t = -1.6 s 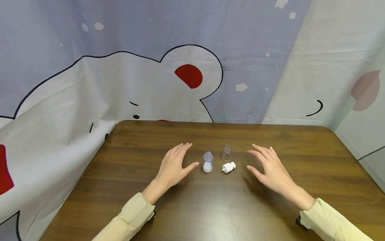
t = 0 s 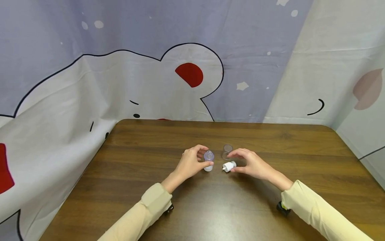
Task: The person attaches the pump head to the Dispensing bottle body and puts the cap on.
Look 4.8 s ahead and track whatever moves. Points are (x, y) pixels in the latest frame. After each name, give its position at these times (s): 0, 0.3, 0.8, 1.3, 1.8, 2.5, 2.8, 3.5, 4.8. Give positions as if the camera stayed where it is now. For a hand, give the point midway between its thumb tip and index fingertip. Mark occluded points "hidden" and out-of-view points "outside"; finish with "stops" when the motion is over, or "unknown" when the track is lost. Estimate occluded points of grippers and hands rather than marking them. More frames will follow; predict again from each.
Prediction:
white pump head: (229, 166) (229, 166) (229, 166) (229, 166) (229, 166) (229, 166) (230, 166) (230, 161) (221, 149)
right hand: (229, 163) (228, 164) (226, 165) (226, 167) (225, 167) (226, 166) (226, 167) (225, 161) (216, 150)

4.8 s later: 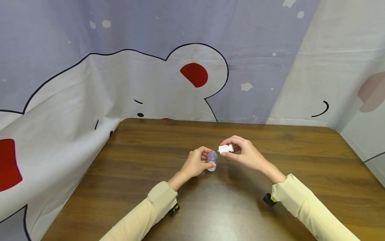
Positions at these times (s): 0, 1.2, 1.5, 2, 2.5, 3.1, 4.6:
white pump head: (226, 149) (216, 149) (215, 149) stops
right hand: (221, 150) (213, 149) (211, 147) (210, 149) stops

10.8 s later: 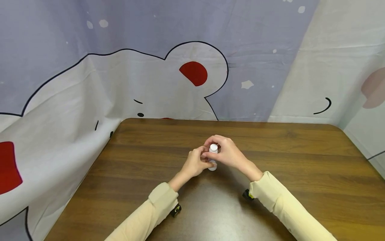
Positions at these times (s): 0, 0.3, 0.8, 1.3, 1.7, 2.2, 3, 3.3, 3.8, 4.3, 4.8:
right hand: (204, 150) (206, 150) (209, 150) stops

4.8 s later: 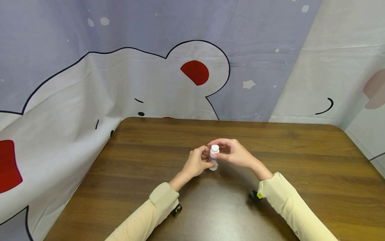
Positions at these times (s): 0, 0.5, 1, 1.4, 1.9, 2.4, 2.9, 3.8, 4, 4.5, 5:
right hand: (210, 151) (210, 151) (210, 150) (210, 150) (210, 150) (211, 151) (215, 151) (230, 145) (230, 143) (229, 145) (229, 147)

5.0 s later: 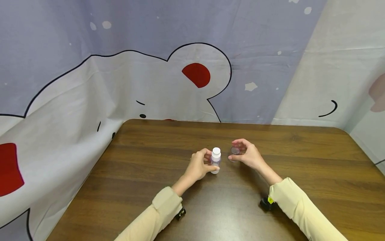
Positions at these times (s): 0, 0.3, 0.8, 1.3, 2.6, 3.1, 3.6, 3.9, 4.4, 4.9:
clear plastic cap: (235, 153) (235, 153) (235, 153) (235, 153) (229, 143) (226, 141) (221, 142) (219, 143) (218, 146) (217, 151)
right hand: (230, 149) (230, 151) (232, 152) (231, 152) (225, 141) (223, 138) (218, 140) (217, 141) (216, 145) (214, 150)

